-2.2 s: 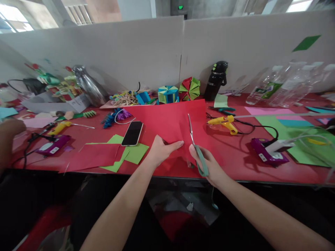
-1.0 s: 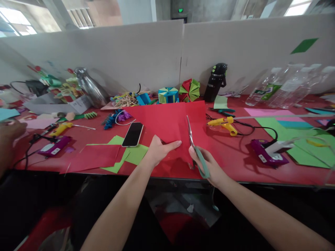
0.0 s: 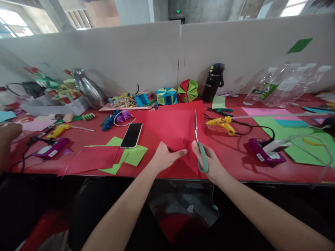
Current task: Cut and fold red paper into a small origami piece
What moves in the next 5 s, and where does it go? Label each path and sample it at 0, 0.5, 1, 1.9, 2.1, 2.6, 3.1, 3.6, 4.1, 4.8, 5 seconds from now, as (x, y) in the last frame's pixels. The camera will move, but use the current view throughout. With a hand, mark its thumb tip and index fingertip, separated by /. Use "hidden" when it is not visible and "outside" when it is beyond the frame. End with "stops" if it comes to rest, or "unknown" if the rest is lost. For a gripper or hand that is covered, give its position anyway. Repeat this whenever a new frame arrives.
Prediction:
scissors with gray-green handles: (198, 142) (198, 142) (198, 142) (200, 140) (201, 139) (206, 134) (217, 143) (222, 146) stops
creased red paper sheet: (173, 132) (173, 132) (173, 132) (175, 132) (175, 132) (173, 125) (149, 118) (159, 128) (161, 127) (164, 122) (166, 122)
left hand: (189, 150)/(185, 144) (188, 149)/(183, 146) (188, 149)/(183, 145) (189, 152)/(187, 142) (189, 152)/(186, 140) (170, 136)/(169, 130) (156, 130)/(156, 131) (167, 139)/(169, 139) (168, 138)/(171, 141) (155, 129)/(156, 128) (155, 128)/(154, 128)
right hand: (192, 141)/(199, 154) (191, 142)/(199, 154) (191, 143)/(199, 154) (194, 140)/(202, 152) (194, 140)/(201, 151) (202, 140)/(212, 139) (223, 147)/(229, 146) (177, 156)/(173, 152) (197, 138)/(199, 144) (196, 156)/(194, 153) (189, 161)/(188, 164)

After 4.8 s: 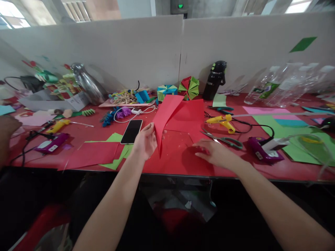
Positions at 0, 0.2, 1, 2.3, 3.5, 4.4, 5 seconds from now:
creased red paper sheet: (165, 119) (167, 119) (177, 123) (183, 147) (185, 160) (187, 162) (185, 163)
left hand: (156, 125)/(157, 125) (155, 124)/(155, 124) (166, 128)/(164, 130) (166, 136)/(166, 132) (178, 136)/(173, 131) (178, 134)/(178, 137) (176, 134)/(176, 137)
right hand: (195, 153)/(193, 150) (189, 158)/(187, 160) (191, 157)/(188, 155) (200, 141)/(194, 136) (188, 140)/(189, 131) (189, 138)/(187, 133) (192, 136)/(189, 135)

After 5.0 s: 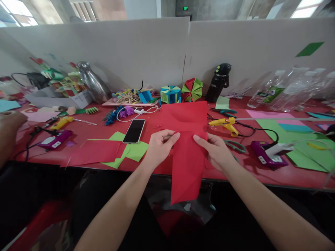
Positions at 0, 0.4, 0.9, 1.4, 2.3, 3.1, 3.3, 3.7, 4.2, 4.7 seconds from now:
creased red paper sheet: (188, 165) (186, 165) (184, 165) (186, 165) (177, 149) (175, 132) (176, 132) (179, 129) (178, 152) (177, 159)
left hand: (180, 135)/(179, 137) (177, 134)/(176, 135) (176, 134)/(174, 136) (171, 131)/(170, 133) (163, 125)/(162, 129) (152, 119)/(150, 124) (150, 119)/(147, 123) (155, 123)/(147, 114) (175, 135)/(176, 136) (169, 144)/(167, 149)
right hand: (196, 137)/(193, 136) (199, 132)/(197, 135) (202, 131)/(197, 135) (192, 139)/(195, 147) (188, 140)/(188, 143) (192, 139)/(195, 144) (193, 137)/(200, 145) (197, 137)/(197, 140) (197, 136)/(196, 138) (196, 142)/(198, 147)

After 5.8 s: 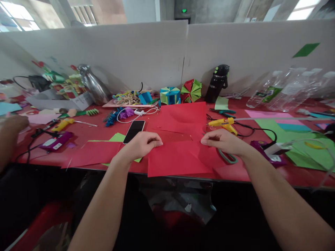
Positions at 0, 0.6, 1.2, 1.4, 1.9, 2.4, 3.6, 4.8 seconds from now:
creased red paper sheet: (179, 158) (188, 148) (180, 169) (180, 168) (185, 161) hidden (173, 131) (184, 142)
left hand: (161, 142)/(161, 145) (150, 135)/(149, 139) (183, 151)/(183, 157) (182, 152)/(183, 157) (172, 153)/(175, 155) (157, 141)/(160, 141) (146, 125)/(144, 124) (169, 142)/(173, 137)
right hand: (202, 143)/(203, 146) (213, 135)/(211, 136) (194, 148)/(194, 151) (196, 147)/(196, 149) (202, 143)/(202, 144) unknown

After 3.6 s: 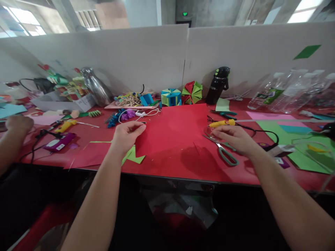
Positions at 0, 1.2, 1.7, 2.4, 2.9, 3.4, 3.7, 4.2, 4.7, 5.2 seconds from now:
creased red paper sheet: (174, 132) (185, 144) (190, 150) (186, 154) (184, 154) (181, 154) (180, 157) (180, 159) (180, 164) (181, 166)
left hand: (147, 126)/(145, 126) (170, 143)/(174, 138) (172, 140)/(159, 126) (179, 139)/(176, 133) (179, 139)/(177, 142) (176, 138)/(177, 135) (183, 147)/(179, 137) (183, 145)/(181, 148) (183, 150)/(184, 150) (183, 154)/(183, 152)
right hand: (212, 134)/(211, 136) (203, 132)/(199, 129) unknown

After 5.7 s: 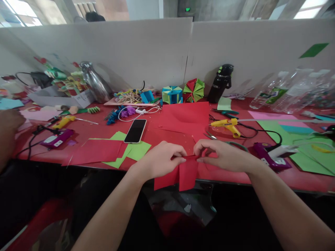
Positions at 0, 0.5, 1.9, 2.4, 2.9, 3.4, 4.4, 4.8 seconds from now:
creased red paper sheet: (178, 172) (177, 177) (184, 156) (187, 164) (188, 161) (190, 149) stops
left hand: (184, 158)/(189, 162) (183, 162)/(187, 164) (183, 148)/(181, 147) (184, 154)/(181, 152) (186, 151)/(184, 152) (182, 143)/(177, 140) (182, 146)/(181, 139) (183, 147)/(182, 140)
right hand: (199, 160)/(197, 157) (198, 159)/(194, 158) (195, 142)/(196, 146) (193, 147)/(200, 154) (195, 154)/(191, 150) (195, 145)/(193, 136) (195, 144)/(194, 132) (194, 145)/(195, 132)

